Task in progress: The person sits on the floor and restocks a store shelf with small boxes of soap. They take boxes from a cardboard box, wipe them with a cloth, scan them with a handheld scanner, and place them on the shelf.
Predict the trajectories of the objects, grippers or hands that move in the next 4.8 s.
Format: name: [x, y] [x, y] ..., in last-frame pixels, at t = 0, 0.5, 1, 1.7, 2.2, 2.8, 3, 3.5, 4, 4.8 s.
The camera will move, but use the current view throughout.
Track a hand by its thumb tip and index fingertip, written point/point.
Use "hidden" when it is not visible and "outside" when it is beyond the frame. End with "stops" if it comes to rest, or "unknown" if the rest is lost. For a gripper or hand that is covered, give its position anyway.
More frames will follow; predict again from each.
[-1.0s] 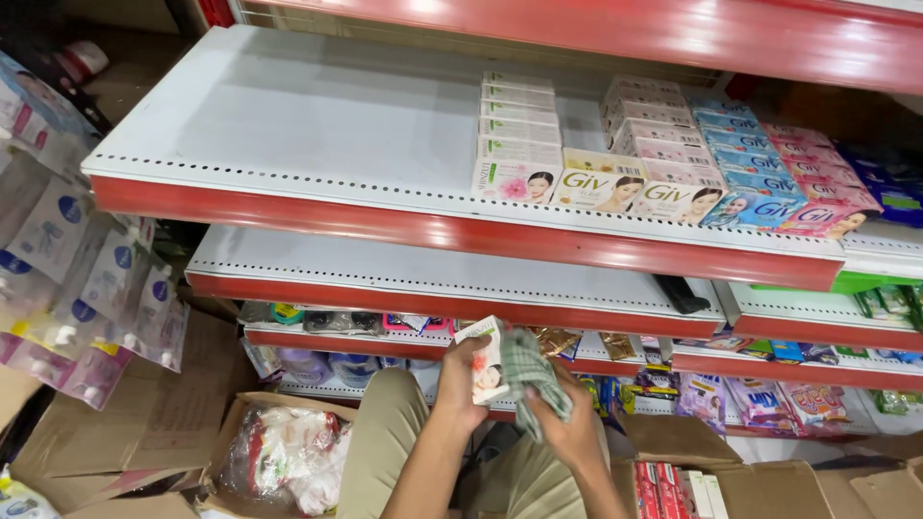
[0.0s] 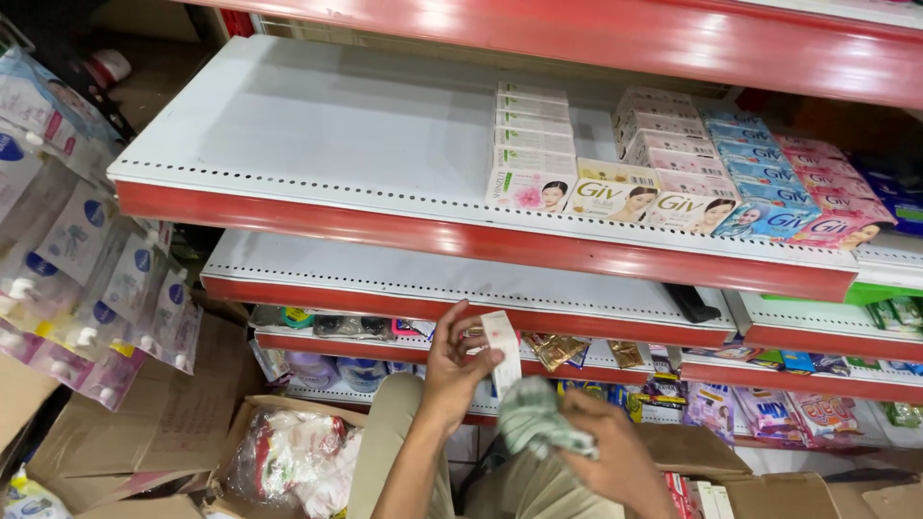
white soap box with pink flower: [498, 350] [482, 342] [486, 349] [520, 349] [536, 334] [530, 335] [515, 343] [517, 345] [523, 359] [525, 331]
green checked cloth: [538, 418] [561, 378] [587, 305] [599, 290] stops
black handheld barcode scanner: [691, 303] [691, 303] [691, 303] [700, 310] [644, 419] [610, 452] [598, 457] [600, 456] [582, 463] [560, 453]
left hand: [492, 350]/[461, 311] [479, 334]/[476, 308] [452, 334]/[487, 310] [497, 338]/[532, 330] [516, 332]/[543, 326] [530, 360]/[515, 312] [485, 344]/[523, 325] [484, 327]/[526, 326] [498, 329]/[504, 332] [496, 311]/[506, 304]
right hand: [552, 456]/[547, 427] [551, 420]/[548, 405] [583, 331]/[589, 292] [665, 302]/[687, 291] [616, 452]/[628, 424] [583, 495]/[587, 443] [575, 507]/[579, 448] [571, 503]/[583, 449] [551, 518]/[567, 453] [536, 508]/[548, 457]

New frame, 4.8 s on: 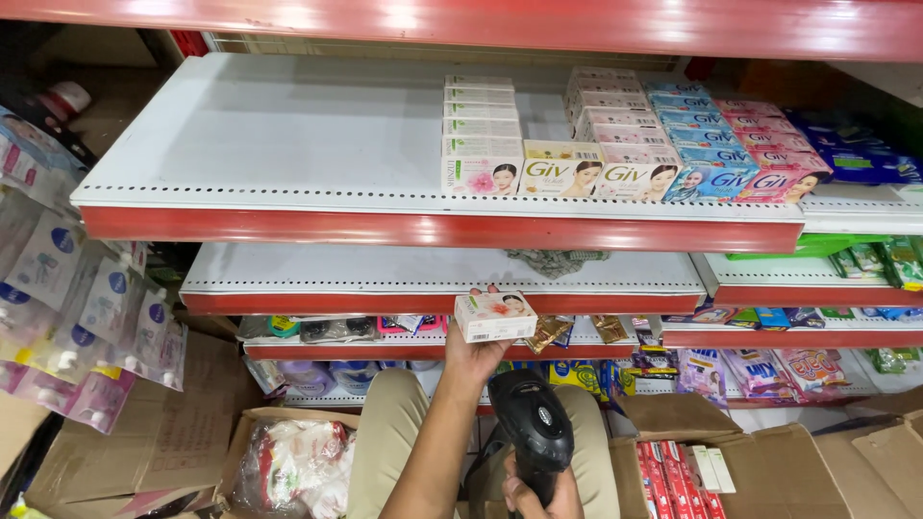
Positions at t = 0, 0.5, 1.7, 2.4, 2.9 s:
white soap box with pink flower: [495, 316] [494, 333] [380, 182] [403, 181] [411, 187]
black handheld barcode scanner: [532, 428] [640, 289] [657, 293] stops
left hand: [464, 299]/[473, 292] [445, 313]/[492, 301] [348, 194]/[340, 166] [406, 199]/[361, 157] [415, 211]/[362, 160]
right hand: [516, 484]/[524, 435] [630, 310]/[657, 292] [474, 195]/[470, 155] [486, 190]/[481, 167] [501, 208]/[510, 166]

